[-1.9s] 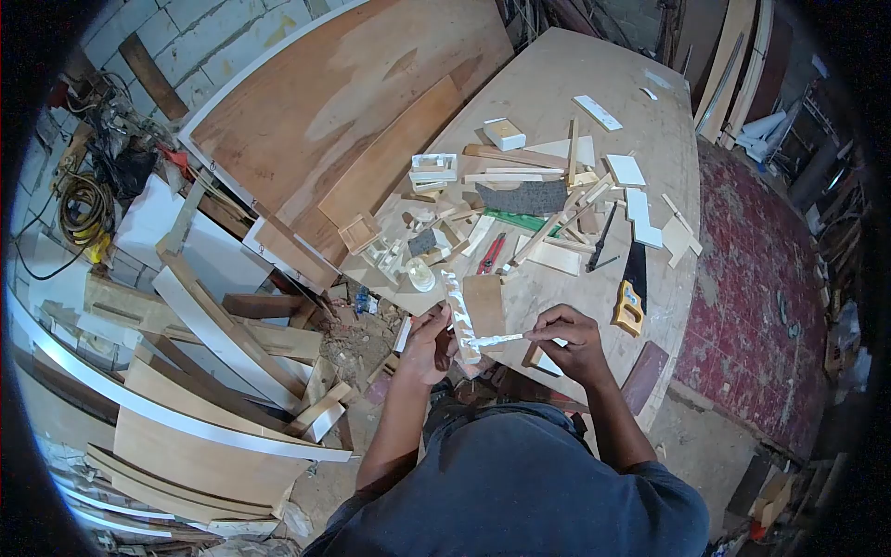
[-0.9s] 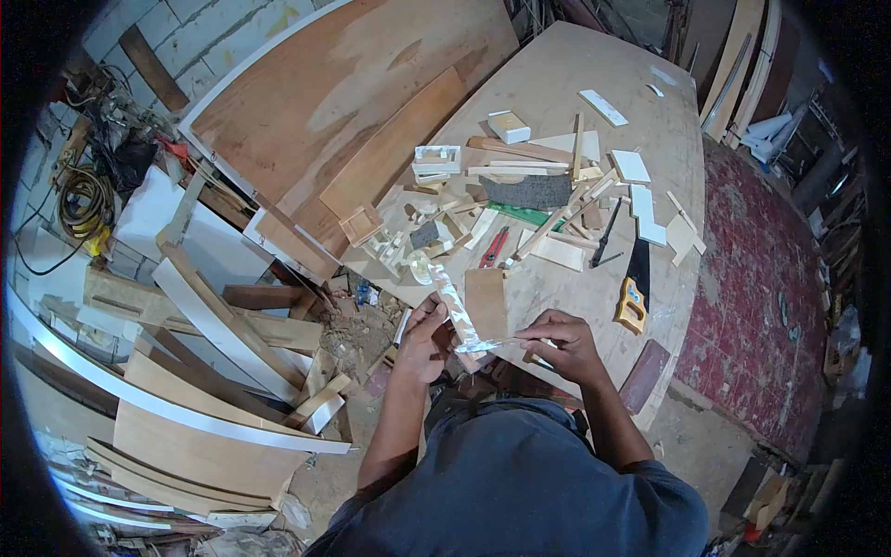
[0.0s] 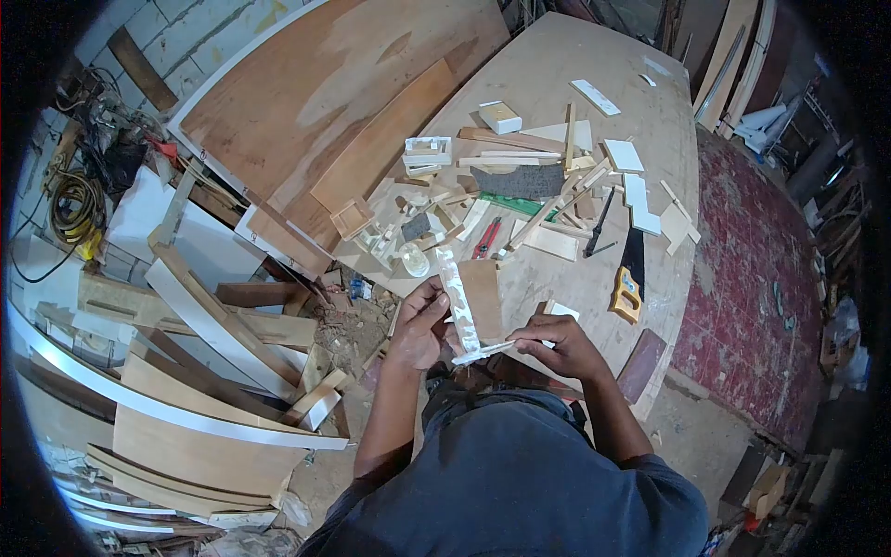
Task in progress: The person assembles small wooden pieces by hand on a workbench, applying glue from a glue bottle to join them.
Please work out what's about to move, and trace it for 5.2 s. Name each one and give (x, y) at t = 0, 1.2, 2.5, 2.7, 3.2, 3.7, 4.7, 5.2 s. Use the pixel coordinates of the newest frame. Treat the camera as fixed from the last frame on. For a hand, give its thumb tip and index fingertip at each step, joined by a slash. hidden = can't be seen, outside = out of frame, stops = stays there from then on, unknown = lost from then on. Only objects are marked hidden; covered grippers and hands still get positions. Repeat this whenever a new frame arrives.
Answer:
glue-coated plywood piece: (458, 302) (324, 388) (530, 302) (525, 308) (547, 327) (565, 340) (558, 337) (545, 331)
thin wooden glue applicator stick: (496, 348) (410, 250) stops
small metal blade: hidden hidden (588, 348) (585, 347) (595, 312) (600, 302) (600, 302) (598, 312)
left hand: (444, 293)/(453, 279) (313, 394)/(310, 385) (524, 291)/(533, 285) (518, 298)/(527, 291) (546, 314)/(557, 307) (565, 327)/(575, 316) (560, 322)/(573, 315) (544, 317)/(556, 310)
right hand: (521, 344)/(512, 336) (408, 240)/(406, 238) (587, 352)/(592, 354) (585, 353)/(592, 353) (600, 324)/(603, 315) (606, 319)/(610, 306) (608, 322)/(609, 306) (600, 324)/(603, 316)

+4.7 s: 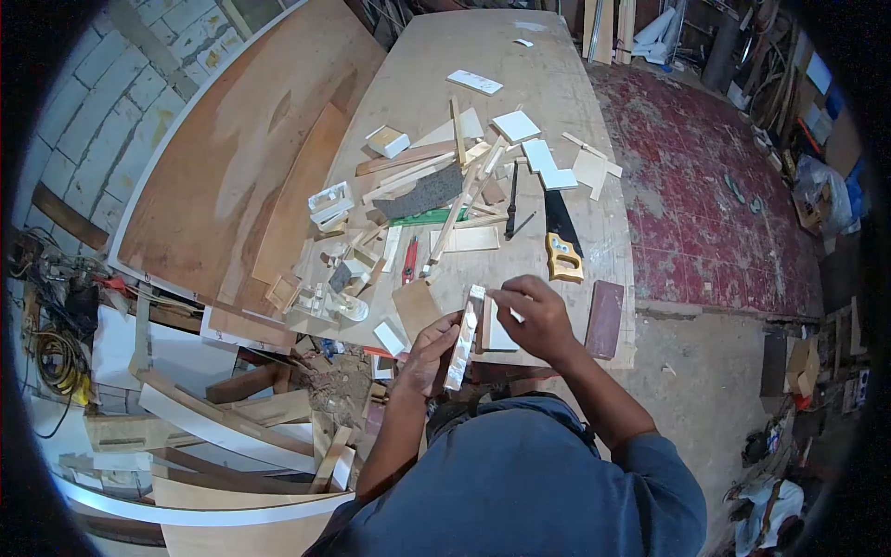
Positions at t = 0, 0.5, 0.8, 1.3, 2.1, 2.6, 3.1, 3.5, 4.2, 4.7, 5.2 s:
glue-coated plywood piece: (464, 338) (456, 336) (462, 341) (466, 341) (460, 339) (451, 338) (449, 337) (449, 339) (440, 334) stops
small metal blade: (486, 292) (496, 300) (489, 302) (480, 323) (471, 339) (452, 365) (463, 344) (462, 331) (442, 368) (447, 367) (461, 307)
left hand: (457, 326)/(474, 312) (446, 325)/(462, 312) (452, 332)/(469, 312) (458, 329)/(475, 318) (449, 324)/(468, 315) (442, 324)/(460, 314) (440, 325)/(458, 315) (441, 327)/(457, 315) (431, 322)/(447, 311) stops
right hand: (505, 307)/(495, 293) (503, 310)/(503, 302) (494, 310)/(497, 309) (489, 332)/(491, 328) (492, 345)/(486, 337) (475, 370)/(467, 365) (478, 351)/(472, 342) (477, 345)/(469, 338) (467, 370)/(457, 363) (463, 374)/(457, 364) (472, 314)/(470, 306)

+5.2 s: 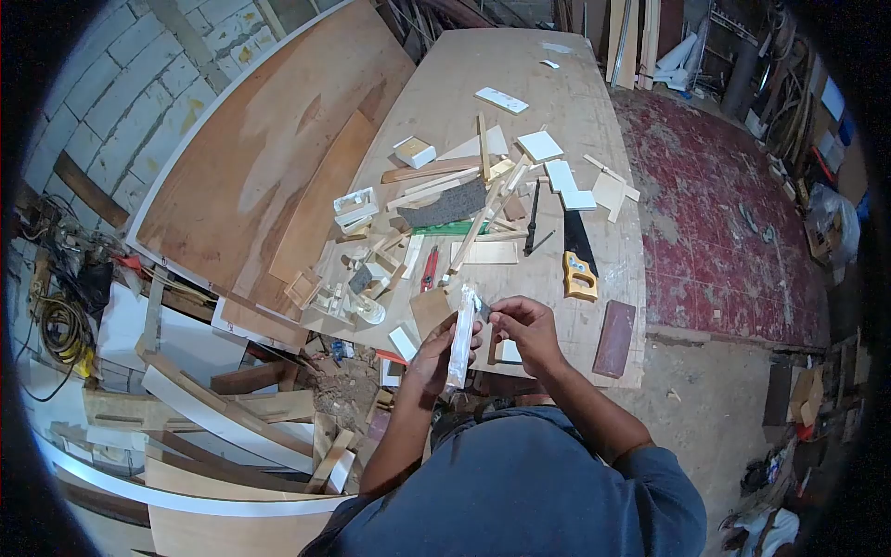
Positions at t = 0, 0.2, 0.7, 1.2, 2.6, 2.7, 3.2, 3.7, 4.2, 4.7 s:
glue-coated plywood piece: (461, 337) (463, 337) (468, 334) (464, 326) (456, 318) (456, 318) (463, 321) (462, 318) (455, 318) (450, 311)
small metal blade: (483, 311) (482, 313) (485, 315) (478, 334) (471, 335) (473, 337) (471, 326) (469, 335) (459, 357) (469, 333)
left hand: (451, 326)/(469, 310) (453, 325)/(469, 311) (459, 317)/(472, 310) (454, 312)/(468, 302) (443, 306)/(459, 297) (442, 306)/(458, 297) (448, 306)/(466, 306) (446, 305)/(462, 307) (442, 305)/(458, 306) (438, 306)/(454, 302)
right hand: (493, 317)/(492, 310) (491, 320)/(491, 314) (494, 321)/(493, 316) (488, 340)/(487, 334) (480, 339)/(478, 334) (480, 340)/(477, 334) (490, 335)/(486, 324) (490, 347)/(482, 335) (486, 361)/(477, 352) (487, 347)/(482, 339)

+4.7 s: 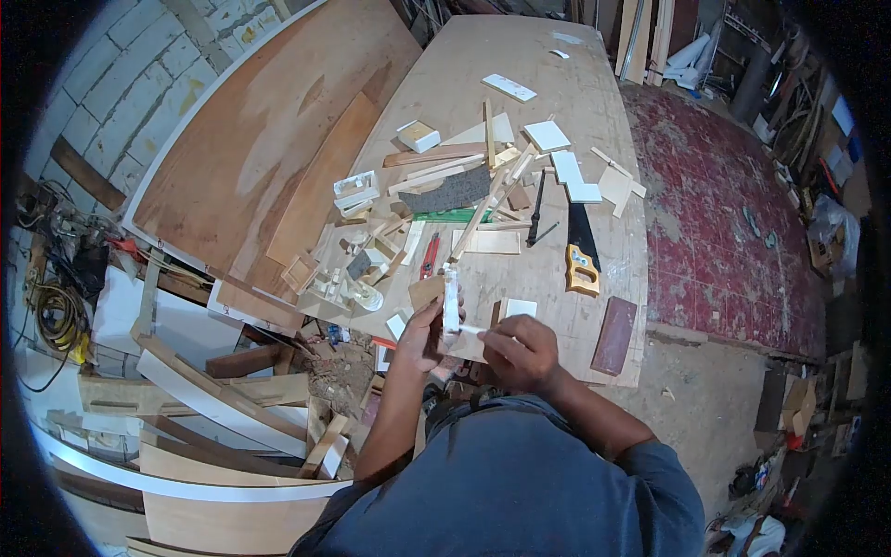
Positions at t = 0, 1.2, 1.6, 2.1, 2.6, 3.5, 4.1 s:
glue-coated plywood piece: (451, 304) (448, 301) (446, 306) (447, 310) (449, 314) (481, 343) (468, 348)
small metal blade: (472, 330) (461, 334) (455, 354) (462, 343) (465, 349) (504, 306) (473, 369)
left hand: (439, 298)/(456, 294) (433, 294)/(443, 295) (434, 295)/(442, 292) (435, 303)/(445, 301) (437, 305)/(448, 306) (473, 330)/(490, 315) (458, 335)/(477, 326)
right hand: (490, 345)/(485, 337) (479, 346)/(478, 341) (479, 354)/(474, 347) (482, 351)/(477, 345) (484, 358)/(481, 352) (518, 313)/(518, 307) (492, 366)/(487, 360)

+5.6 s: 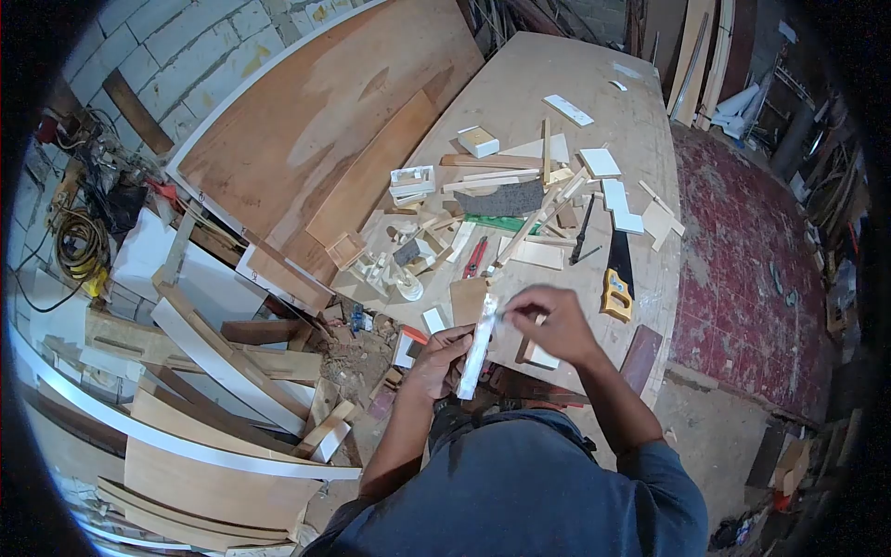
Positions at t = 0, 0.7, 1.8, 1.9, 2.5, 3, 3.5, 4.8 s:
glue-coated plywood piece: (477, 345) (475, 331) (474, 325) (477, 325) (477, 325) (474, 324) (476, 323) (490, 333)
small metal blade: (498, 315) (491, 333) (489, 362) (493, 353) (492, 338) (488, 346) (499, 313) (524, 272)
left hand: (468, 336)/(483, 330) (470, 318)/(478, 308) (469, 313)/(474, 302) (471, 313)/(476, 303) (476, 317)/(475, 303) (472, 314)/(472, 302) (464, 312)/(476, 303) (480, 320)/(499, 304)
right hand: (513, 317)/(509, 309) (511, 337)/(503, 326) (502, 352)/(496, 347) (507, 346)/(501, 342) (507, 329)/(502, 324) (500, 339)/(496, 334) (516, 321)/(513, 314) (540, 270)/(536, 266)

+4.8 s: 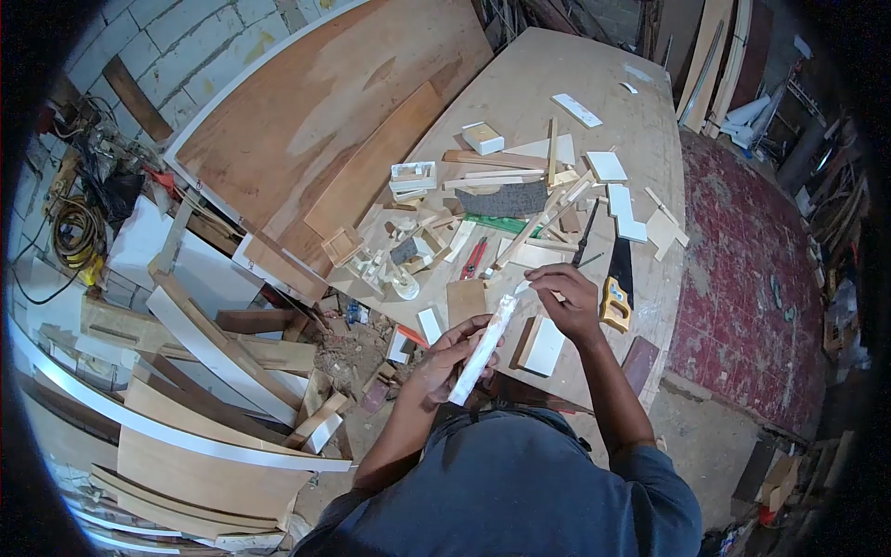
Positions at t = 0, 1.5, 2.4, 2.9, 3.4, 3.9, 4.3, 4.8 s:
glue-coated plywood piece: (483, 350) (481, 347) (479, 342) (478, 345) (473, 345) (475, 351) (474, 356) (464, 352)
small metal blade: (522, 287) (512, 299) (502, 309) (516, 295) (495, 326) (502, 321) (500, 319) (481, 336)
left hand: (473, 336)/(494, 319) (475, 333)/(486, 317) (473, 332)/(484, 315) (477, 334)/(484, 318) (472, 334)/(477, 315) (469, 340)/(480, 324) (464, 342)/(477, 328) (457, 338)/(471, 325)
right hand: (539, 285)/(535, 282) (530, 314)/(525, 303) (520, 322)/(516, 309) (542, 307)/(533, 291) (518, 337)/(507, 327) (520, 336)/(517, 323) (515, 339)/(511, 327) (499, 348)/(492, 338)

